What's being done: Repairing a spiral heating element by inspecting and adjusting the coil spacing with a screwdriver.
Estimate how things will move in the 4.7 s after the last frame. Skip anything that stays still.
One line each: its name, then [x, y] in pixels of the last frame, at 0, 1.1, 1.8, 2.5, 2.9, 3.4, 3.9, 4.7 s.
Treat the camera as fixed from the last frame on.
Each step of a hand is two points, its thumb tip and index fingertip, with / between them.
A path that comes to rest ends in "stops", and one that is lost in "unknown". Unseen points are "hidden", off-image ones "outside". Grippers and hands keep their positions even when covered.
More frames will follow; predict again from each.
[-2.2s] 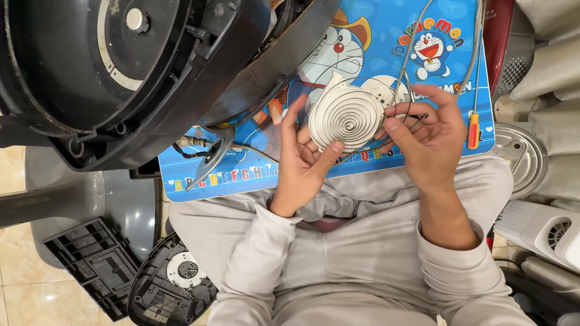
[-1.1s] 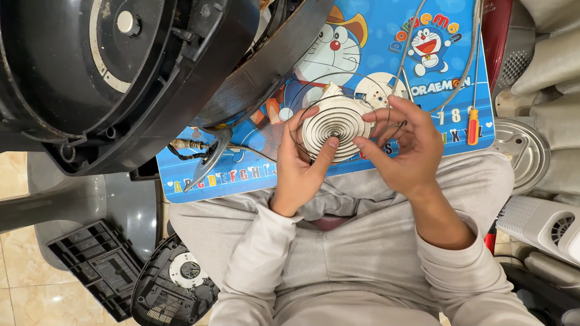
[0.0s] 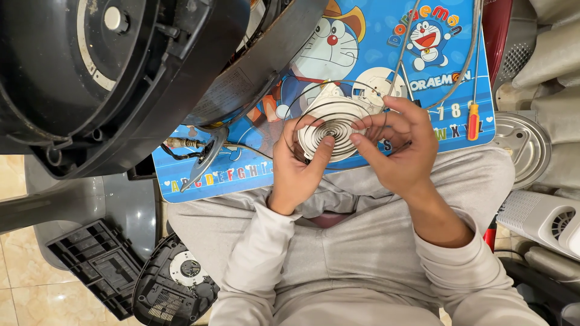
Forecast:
white round plastic housing: [332, 128] [336, 139] [335, 133] [339, 124] [342, 125] [342, 129] [340, 130] [340, 134]
spiral metal coil: [331, 132] [341, 140] [354, 126] [355, 125] [349, 129] [342, 132] stops
left hand: [331, 137]/[320, 122] [340, 150]/[326, 114] [330, 137]/[317, 99] [316, 131]/[316, 101] [331, 136]/[315, 100] [343, 138]/[315, 106] [340, 138]/[313, 108] [343, 140]/[314, 111]
right hand: [353, 137]/[387, 96] [352, 147]/[369, 103] [383, 121]/[386, 104] [377, 121]/[379, 105] [363, 121]/[375, 99] [354, 123]/[375, 105] stops

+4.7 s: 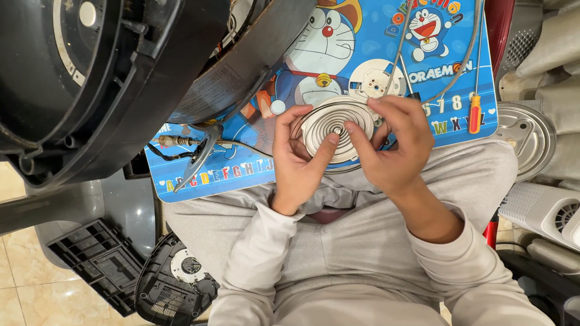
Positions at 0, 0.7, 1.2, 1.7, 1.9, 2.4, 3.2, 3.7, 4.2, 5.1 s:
white round plastic housing: [337, 129] [321, 68] [314, 92] [307, 115] [304, 124] [317, 131] [321, 127] [327, 129] [345, 136] [352, 144]
spiral metal coil: [336, 131] [320, 73] [312, 96] [304, 119] [302, 127] [317, 133] [319, 129] [328, 130] [344, 138] [349, 146]
left hand: [340, 136]/[311, 107] [323, 86]/[273, 51] unknown
right hand: [350, 119]/[372, 99] [349, 181]/[381, 165] [255, 266]/[263, 261] [305, 294]/[324, 271] [442, 174]/[413, 169] [367, 148]/[373, 128] [447, 109]/[443, 93] [432, 120]/[436, 122] [400, 131]/[411, 117] [390, 136]/[394, 129]

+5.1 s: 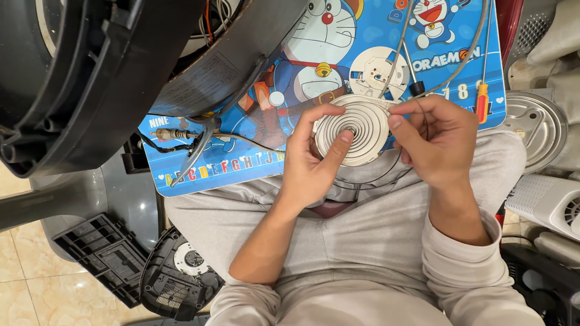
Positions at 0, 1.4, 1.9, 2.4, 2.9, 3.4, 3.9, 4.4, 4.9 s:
white round plastic housing: [352, 129] [330, 114] [330, 114] [349, 121] [350, 123] [348, 121] [351, 121] [348, 122] [337, 118]
spiral metal coil: [350, 131] [328, 117] [330, 116] [347, 122] [348, 125] [347, 123] [349, 122] [348, 123] [335, 120]
left hand: [350, 137]/[342, 111] [327, 126]/[317, 107] [328, 127]/[319, 108] [347, 133]/[338, 119] [348, 135]/[338, 115] [347, 133]/[334, 109] [348, 132]/[328, 94] [348, 133]/[330, 95] [335, 129]/[310, 92]
right hand: [392, 120]/[396, 113] [488, 106]/[473, 123] [560, 80]/[550, 77] [454, 128]/[437, 107] [392, 132]/[409, 107] [393, 134]/[418, 109] [386, 132]/[416, 107] [379, 132]/[396, 115] [430, 116]/[436, 103]

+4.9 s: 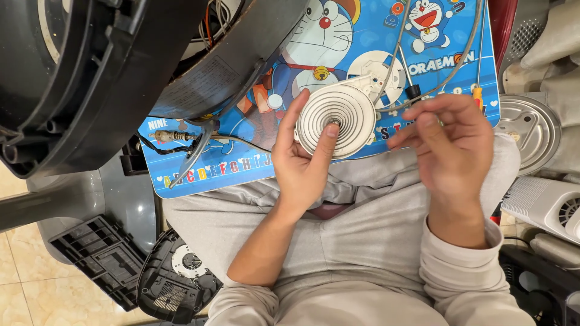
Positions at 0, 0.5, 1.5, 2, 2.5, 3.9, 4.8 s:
white round plastic housing: [336, 120] [313, 111] [302, 110] [301, 109] [346, 128] [328, 111] [331, 112]
spiral metal coil: [334, 122] [312, 115] [304, 115] [303, 117] [342, 137] [333, 123] [333, 122]
left hand: [334, 131]/[310, 95] [312, 126]/[276, 96] [304, 120]/[259, 97] [300, 119]/[258, 97] [345, 139]/[336, 106] [325, 120]/[326, 118] [313, 122]/[321, 112]
right hand: [428, 119]/[433, 105] [513, 93]/[527, 83] unknown

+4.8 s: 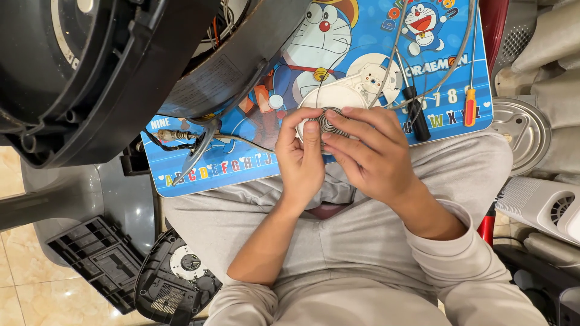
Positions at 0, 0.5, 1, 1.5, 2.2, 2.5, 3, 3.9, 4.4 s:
white round plastic housing: [332, 113] [328, 114] [342, 115] [346, 112] [348, 112] [346, 110] [344, 111] [343, 118] [347, 118]
spiral metal coil: [333, 122] [332, 127] [344, 120] [348, 117] [350, 116] [348, 114] [347, 113] [346, 120] [345, 120]
left hand: [314, 123]/[322, 113] [308, 122]/[312, 114] [322, 120]/[327, 106] [328, 132]/[324, 95] [336, 144]/[326, 94] [333, 144]/[324, 92] [333, 138]/[325, 95] [335, 135]/[331, 104] [336, 136]/[332, 99]
right hand: [325, 139]/[322, 136] [313, 174]/[311, 147] [332, 149]/[332, 146] [343, 148]/[347, 144] [342, 153]/[357, 144] [341, 153]/[354, 141] [339, 148]/[337, 140] [339, 153]/[343, 144] [362, 131]/[364, 125]

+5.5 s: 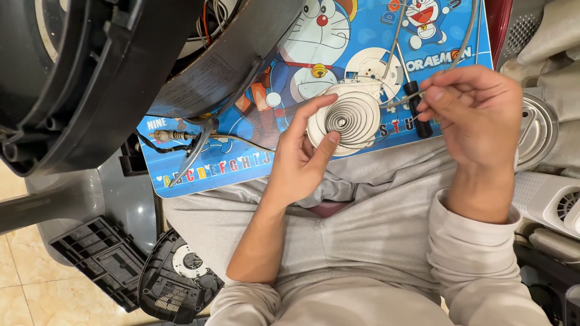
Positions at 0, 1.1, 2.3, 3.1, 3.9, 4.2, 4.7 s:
left hand: [337, 138]/[334, 100] [333, 135]/[325, 99] [341, 138]/[336, 100] [340, 143]/[335, 97] [331, 127]/[322, 96] [324, 123]/[316, 92] [325, 127]/[321, 94]
right hand: [434, 92]/[440, 79] [541, 64]/[553, 47] [390, 114]/[442, 60] [394, 112]/[446, 59] [419, 113]/[420, 83] [403, 119]/[411, 86] [401, 118]/[410, 87]

